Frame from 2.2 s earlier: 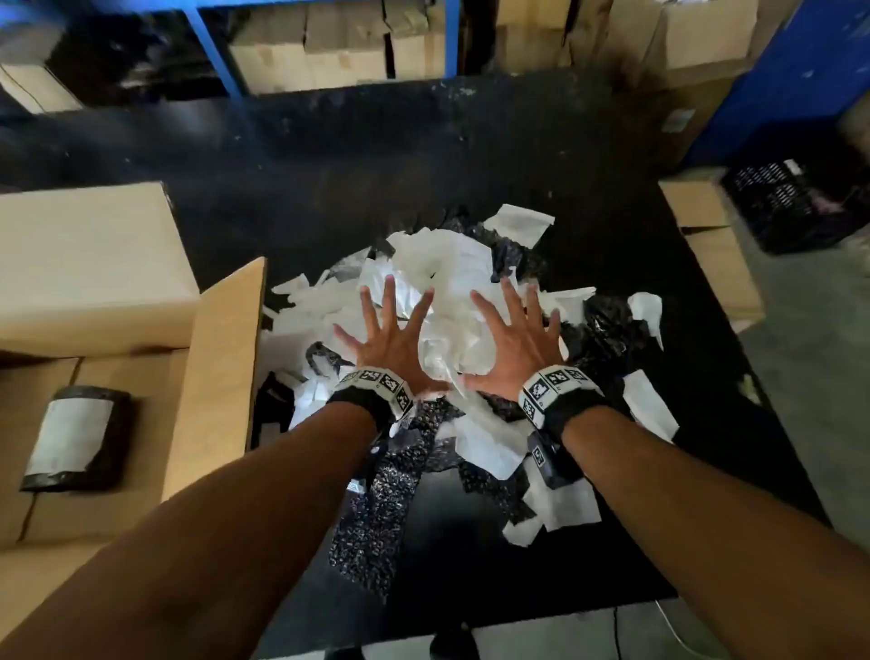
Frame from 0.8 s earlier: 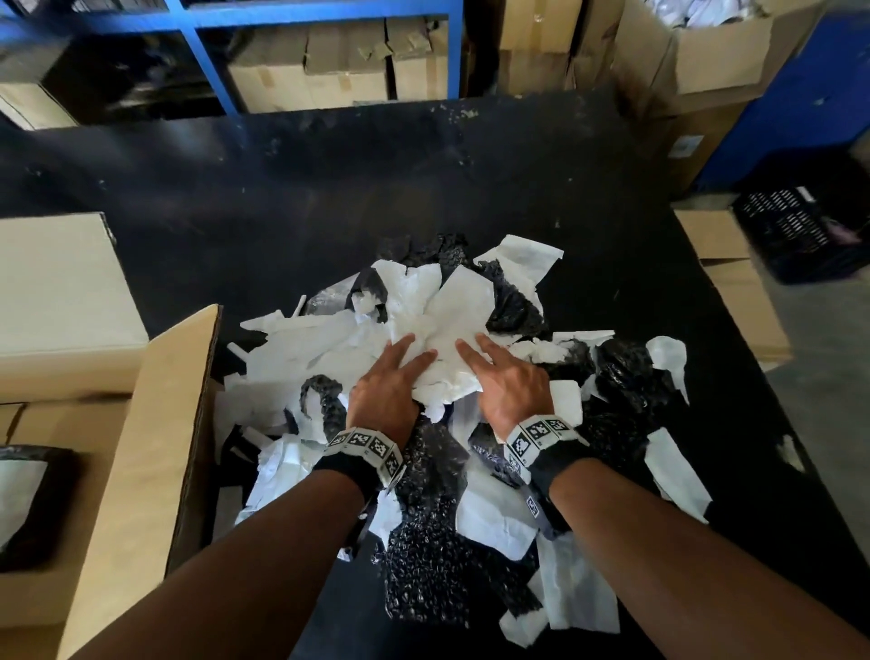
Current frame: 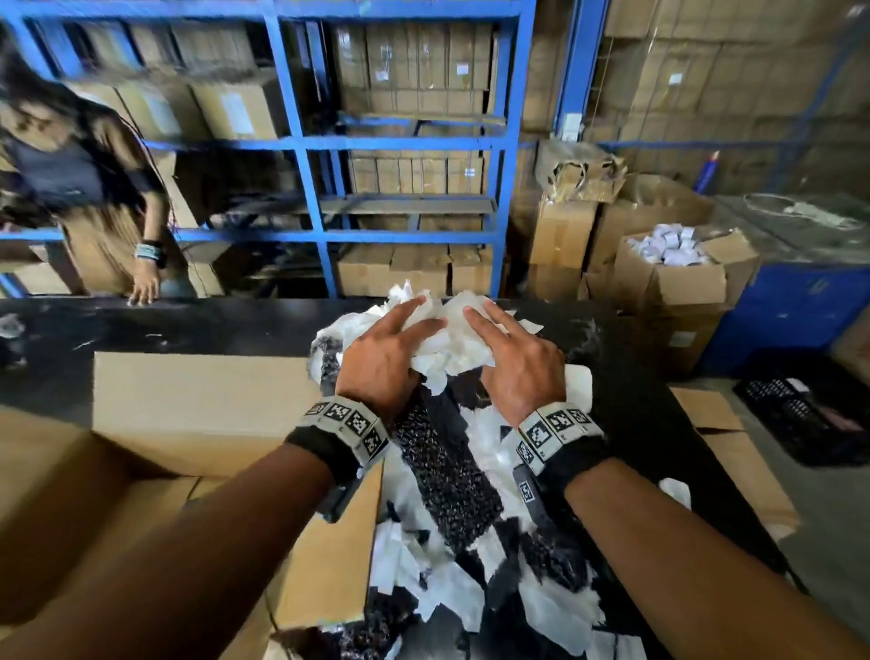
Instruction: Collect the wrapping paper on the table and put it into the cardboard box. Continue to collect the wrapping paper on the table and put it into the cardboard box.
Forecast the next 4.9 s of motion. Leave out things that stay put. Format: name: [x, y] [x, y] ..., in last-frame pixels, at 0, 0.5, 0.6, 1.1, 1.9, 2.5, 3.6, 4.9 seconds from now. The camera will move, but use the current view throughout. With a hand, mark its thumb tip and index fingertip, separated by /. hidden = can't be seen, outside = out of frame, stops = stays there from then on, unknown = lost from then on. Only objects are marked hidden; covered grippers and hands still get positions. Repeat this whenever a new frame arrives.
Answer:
bunch of white paper and black wrap scraps: [435, 347] [207, 372] [196, 394] [227, 489] [260, 562] [159, 537] stops
left hand: [398, 375]/[439, 327] [119, 397]/[153, 345] [110, 422]/[145, 371] [150, 505]/[169, 457] [134, 602]/[176, 506] [111, 571]/[164, 497] [518, 475]/[506, 412] [508, 482]/[472, 426]
right hand: [498, 378]/[468, 318] [215, 383]/[178, 340] [201, 408]/[169, 368] [229, 498]/[233, 483] [200, 603]/[233, 492] [199, 578]/[256, 505] [514, 475]/[539, 425] [540, 527]/[560, 442]

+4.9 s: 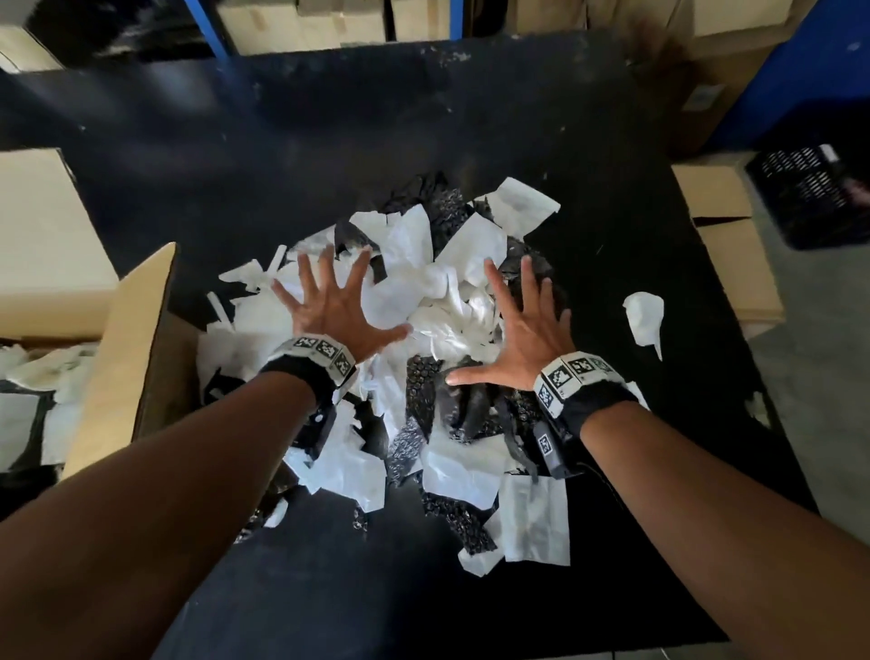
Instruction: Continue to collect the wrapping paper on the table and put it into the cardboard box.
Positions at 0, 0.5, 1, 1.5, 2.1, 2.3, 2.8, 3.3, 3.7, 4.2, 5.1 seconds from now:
bunch of white paper and black wrap scraps: [432, 293] [412, 278] [408, 283] [409, 286] [397, 295] [400, 295] [401, 274] [400, 192] outside outside outside
left hand: [415, 325]/[366, 249] [420, 368]/[406, 267] [429, 368]/[391, 273] [426, 354]/[410, 293] [413, 348]/[377, 284] [406, 347]/[386, 301] [400, 328]/[393, 297] [396, 286]/[387, 231] [102, 207]/[65, 95] outside outside
right hand: [450, 383]/[491, 263] [426, 344]/[421, 242] [417, 361]/[429, 243] [421, 354]/[410, 278] [449, 335]/[422, 289] [442, 337]/[422, 294] [453, 315]/[426, 284] [486, 286]/[444, 207] [314, 204]/[198, 54] outside outside

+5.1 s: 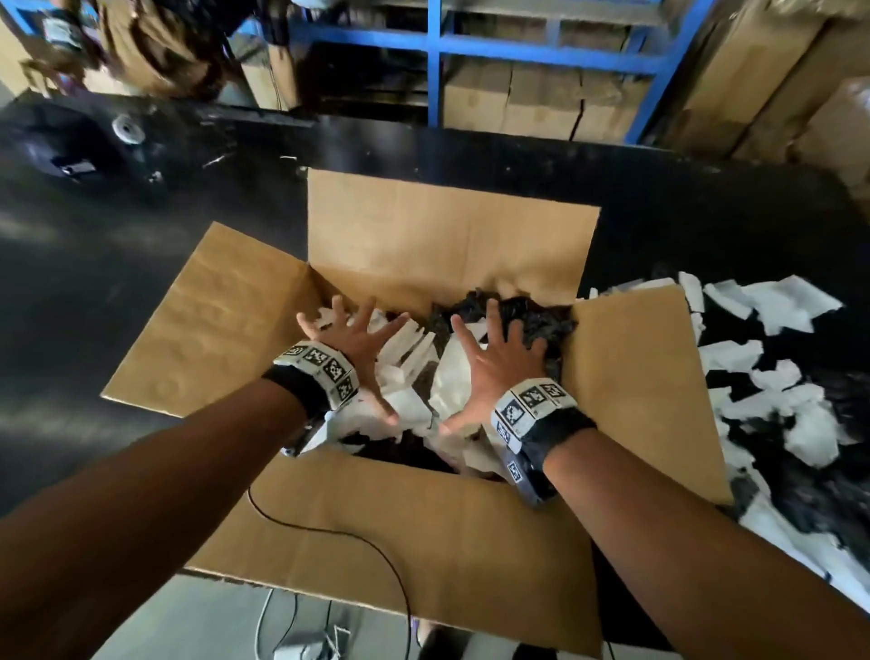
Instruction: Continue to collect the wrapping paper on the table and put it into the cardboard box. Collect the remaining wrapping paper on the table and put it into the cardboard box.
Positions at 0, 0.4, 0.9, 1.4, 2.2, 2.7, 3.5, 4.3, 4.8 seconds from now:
bunch of white paper and black wrap scraps: [435, 367] [435, 380] [438, 378] [434, 388] [446, 384] stops
bunch of white paper and black wrap scraps: hidden hidden hidden hidden hidden outside [786, 460] [768, 454] [748, 447]
left hand: [399, 425]/[407, 316] [392, 429]/[412, 337] [389, 421]/[397, 347] [353, 418]/[365, 335] [614, 293]/[591, 238] outside [791, 481]/[710, 403] [765, 527]/[734, 423] [765, 517]/[722, 410]
right hand: [442, 433]/[459, 317] [459, 436]/[456, 337] [458, 431]/[457, 338] [488, 416]/[474, 354] [647, 324]/[657, 280] outside [801, 478]/[788, 405] [803, 529]/[755, 406] [766, 514]/[730, 400]

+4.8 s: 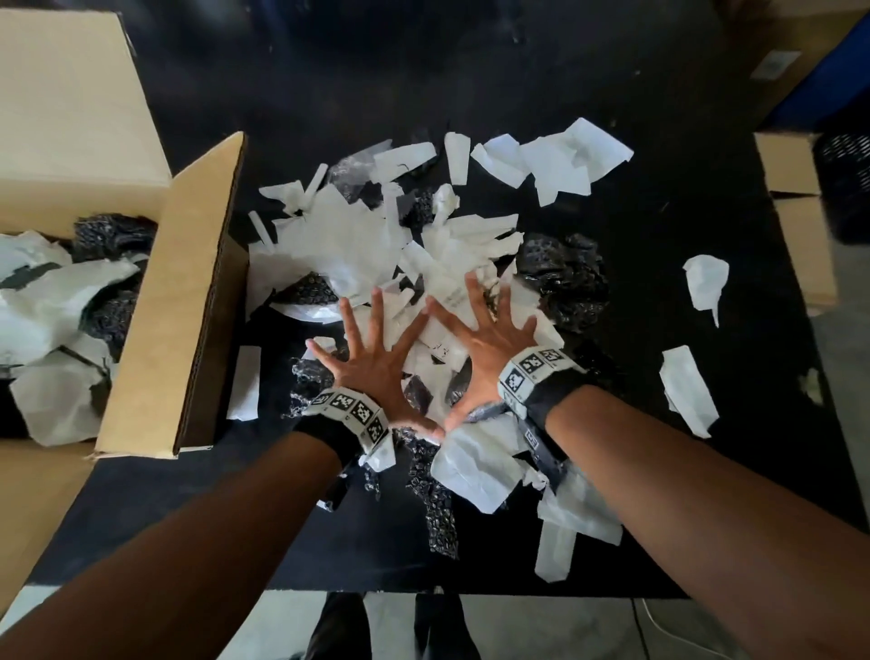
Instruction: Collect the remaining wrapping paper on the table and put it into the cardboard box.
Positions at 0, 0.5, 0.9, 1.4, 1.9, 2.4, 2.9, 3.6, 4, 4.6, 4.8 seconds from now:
bunch of white paper and black wrap scraps: [428, 354] [431, 350] [430, 337] [478, 239] outside outside outside [67, 312] [28, 315] stops
left hand: [449, 435]/[423, 310] [425, 393]/[427, 334] [407, 381]/[424, 330] [432, 298]/[463, 227] [46, 128]/outside outside outside outside/[37, 278] outside outside outside
right hand: [447, 431]/[433, 296] [438, 393]/[439, 319] [465, 363]/[441, 323] [509, 299]/[499, 209] [172, 104]/outside outside outside [119, 342]/[86, 265] [15, 364]/[27, 230] outside outside

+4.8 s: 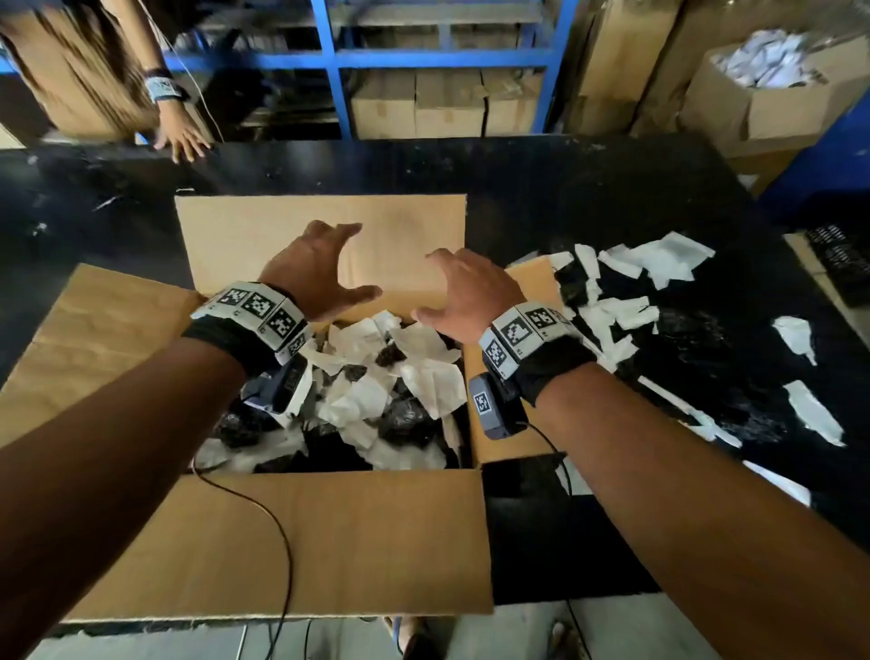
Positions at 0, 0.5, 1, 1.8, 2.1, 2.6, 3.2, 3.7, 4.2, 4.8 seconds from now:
bunch of white paper and black wrap scraps: [605, 320] [605, 320] [605, 320] [605, 320] [597, 350] [583, 347] [581, 334] [579, 319] [606, 312] [593, 321]
left hand: [379, 292]/[357, 224] [772, 391]/[745, 321] [670, 517]/[606, 455] [558, 442]/[512, 400] [574, 423]/[523, 389] [555, 358]/[514, 341] [555, 329]/[528, 315] [557, 321]/[521, 305] [606, 335]/[566, 307] [591, 350]/[565, 322]
right hand: [416, 312]/[430, 260] [728, 378]/[743, 333] [716, 523]/[778, 471] [666, 422]/[703, 376] [622, 417]/[650, 375] [635, 370]/[660, 314] [598, 391]/[603, 333] [606, 385]/[602, 337] [657, 283]/[655, 262] [615, 308]/[614, 286]

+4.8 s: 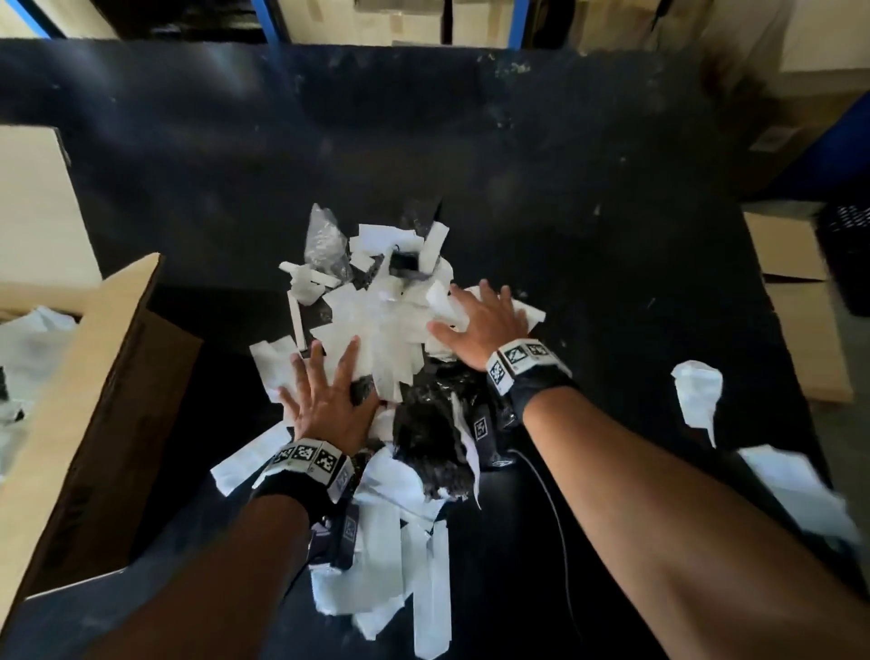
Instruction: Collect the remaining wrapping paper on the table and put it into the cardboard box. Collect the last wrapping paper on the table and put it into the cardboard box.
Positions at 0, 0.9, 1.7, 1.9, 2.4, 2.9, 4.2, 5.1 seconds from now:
bunch of white paper and black wrap scraps: [394, 340] [404, 368] [386, 361] [390, 369] [399, 367] [395, 353] outside [57, 397]
left hand: [379, 384]/[354, 337] [378, 442]/[353, 403] [395, 497]/[381, 370] [408, 466]/[381, 373] [400, 414]/[396, 348] [346, 397]/[378, 346] outside outside
right hand: [431, 324]/[455, 287] [455, 471]/[496, 416] [397, 441]/[388, 335] [398, 433]/[390, 351] [423, 418]/[402, 367] [413, 416]/[393, 355] outside outside/[27, 359]

